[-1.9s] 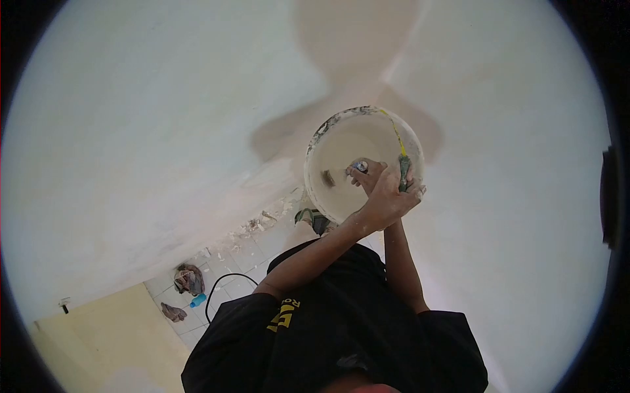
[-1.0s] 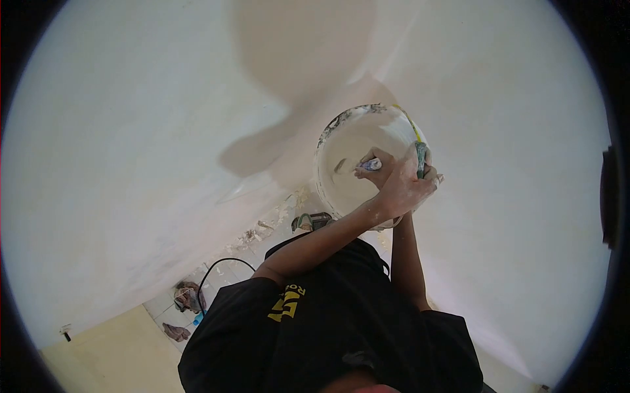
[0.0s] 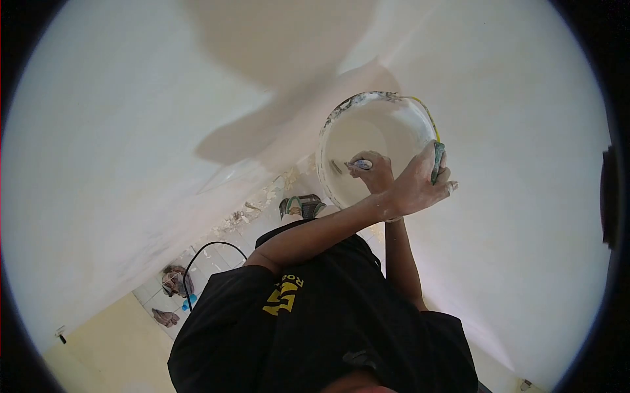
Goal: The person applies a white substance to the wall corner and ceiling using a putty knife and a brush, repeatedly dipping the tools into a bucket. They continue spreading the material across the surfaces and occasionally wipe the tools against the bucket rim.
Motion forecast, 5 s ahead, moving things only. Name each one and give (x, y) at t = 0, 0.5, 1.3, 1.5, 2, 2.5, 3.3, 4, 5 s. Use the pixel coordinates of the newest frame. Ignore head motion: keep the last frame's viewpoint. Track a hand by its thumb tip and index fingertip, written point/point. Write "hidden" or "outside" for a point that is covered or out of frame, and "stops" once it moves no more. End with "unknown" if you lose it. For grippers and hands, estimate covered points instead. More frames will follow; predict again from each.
white paint bucket: (374, 154) (372, 157) (360, 162) (362, 158) (358, 161) (360, 161) (398, 170) (434, 187) (452, 188)
paint brush: (349, 166) (360, 173) (348, 175) (360, 166) (357, 177) (351, 179) (373, 167) (544, 150) hidden
left hand: (453, 186)/(441, 166) (449, 186)/(434, 172) (427, 201)/(417, 186) (430, 201)/(421, 184) (423, 207)/(418, 189) (433, 206)/(431, 189) (471, 145)/(460, 149) (456, 125)/(457, 144) (469, 128)/(468, 143)
right hand: (351, 165)/(354, 163) (369, 164)/(370, 169) (349, 180)/(357, 169) (363, 167)/(375, 164) (375, 165)/(386, 157) (389, 173)/(397, 166) (408, 180)/(417, 167) (552, 169)/(551, 167) unknown

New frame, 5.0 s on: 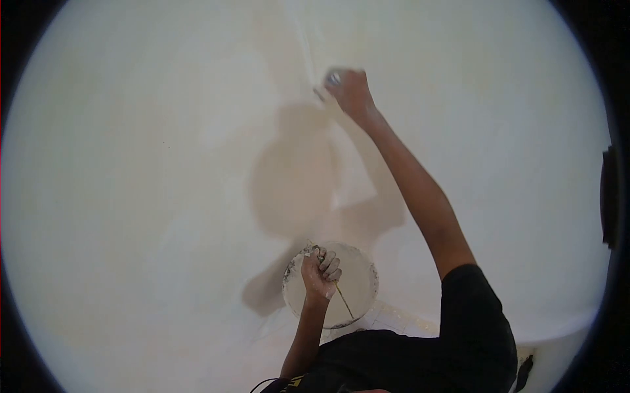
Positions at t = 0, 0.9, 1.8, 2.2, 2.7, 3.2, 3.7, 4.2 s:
paint brush: (326, 86) (265, 39) (267, 21) (283, 74) (280, 81) (274, 115) outside (250, 78)
right hand: (326, 88)/(333, 85) (266, 41)/(267, 35) (265, 21)/(264, 13) (300, 108)/(287, 99) (286, 90)/(277, 86) (283, 122)/(282, 122) (261, 9)/outside (259, 78)/(253, 71)

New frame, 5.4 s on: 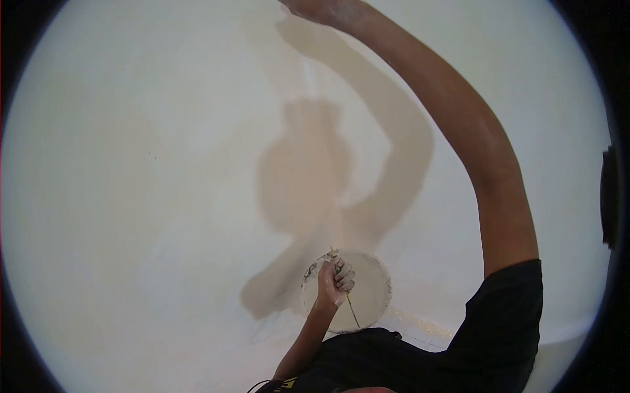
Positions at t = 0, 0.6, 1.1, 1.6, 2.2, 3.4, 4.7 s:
white paint bucket: (346, 292) (340, 293) (338, 294) (341, 294) (345, 289) (343, 289) (327, 288)
paint brush: hidden (279, 89) (320, 79) (314, 12) (357, 133) (315, 30) (295, 47)
right hand: (294, 8)/outside (288, 87)/(283, 81) (308, 122)/(305, 118) (325, 34)/(310, 21) (364, 140)/(362, 137) (287, 52)/(282, 51) (298, 61)/(297, 60)

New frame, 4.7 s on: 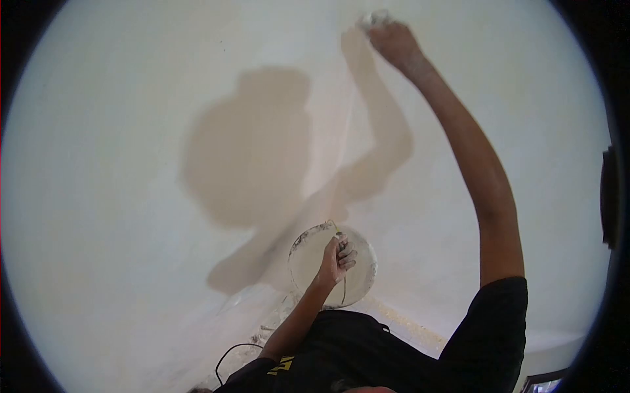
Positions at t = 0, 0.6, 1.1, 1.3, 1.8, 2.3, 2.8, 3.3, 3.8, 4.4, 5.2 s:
white paint bucket: (333, 265) (335, 270) (338, 269) (339, 271) (347, 271) (350, 274) (354, 267) (358, 274) (354, 266) (351, 272) (350, 263)
paint brush: (374, 20) (372, 18) (374, 22) (369, 60) outside outside outside outside outside (388, 124) (372, 126)
right hand: (371, 35)/(370, 33) (373, 23)/(377, 19) (367, 50)/(361, 45) (374, 62)/(371, 57) outside unknown

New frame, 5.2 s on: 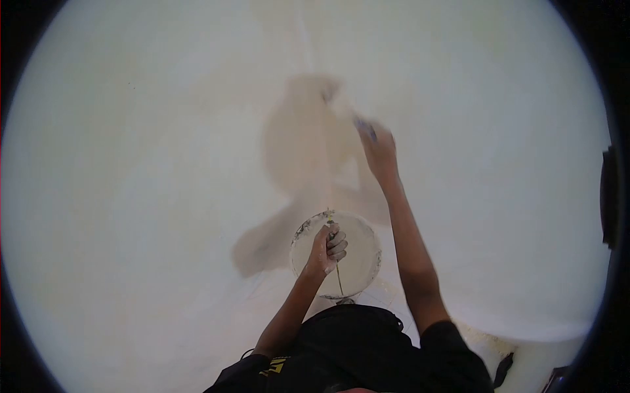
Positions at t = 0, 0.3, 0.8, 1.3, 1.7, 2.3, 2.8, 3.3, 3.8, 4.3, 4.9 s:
white paint bucket: (336, 254) (340, 255) (339, 259) (335, 254) (336, 258) (334, 257) (326, 266) (332, 261) (314, 260) (303, 266) (314, 259)
paint brush: (345, 109) (330, 58) outside (348, 141) (382, 197) (377, 235) (366, 253) (364, 253) (352, 243) (322, 261) (335, 259)
left hand: (332, 223)/(331, 235) (332, 223)/(331, 236) (332, 225)/(331, 237) (332, 224)/(330, 236) (332, 224)/(331, 235) (332, 222)/(331, 234) (328, 230)/(329, 239) (346, 260)/(341, 261) (329, 234)/(334, 242) (312, 257)/(317, 260) (329, 254)/(334, 253)
right hand: (360, 125)/(360, 125) (338, 76)/(340, 79) (345, 6)/(355, 17) (359, 143)/(362, 146) (395, 214)/(392, 218) (400, 245)/(396, 243) (377, 249)/(377, 249) (369, 253)/(370, 250) (344, 239)/(348, 240) (321, 250)/(315, 258) (332, 249)/(327, 253)

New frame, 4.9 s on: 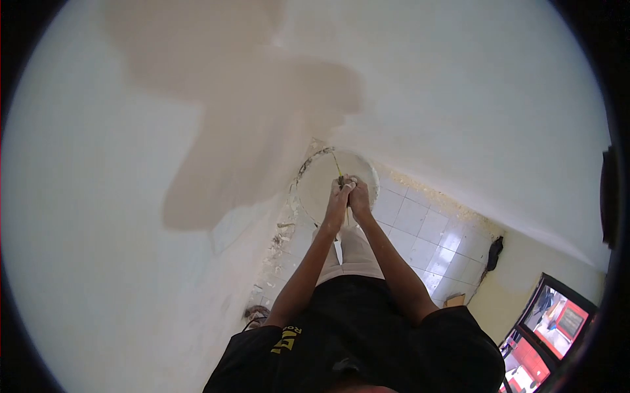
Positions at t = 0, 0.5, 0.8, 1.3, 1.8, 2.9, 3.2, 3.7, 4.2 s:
white paint bucket: (338, 190) (338, 179) (348, 204) (346, 273) (368, 302) (392, 328) (385, 313) (382, 292) (385, 286)
paint brush: (349, 184) (339, 179) (341, 206) (343, 251) (365, 288) (395, 320) (389, 306) (386, 291) (388, 283)
left hand: (349, 184)/(349, 180) (338, 174)/(339, 173) (327, 183)/(339, 180) (339, 256)/(342, 254) (372, 291)/(370, 291) (403, 324)/(399, 322) (396, 310)/(393, 308) (392, 292)/(391, 289) (394, 283)/(393, 279)
right hand: (346, 178)/(341, 181) (335, 174)/(335, 177) (330, 181)/(327, 179) (342, 255)/(341, 251) (366, 288)/(366, 278) (399, 320)/(401, 317) (393, 305)/(395, 301) (390, 290)/(392, 285) (393, 281)/(394, 276)

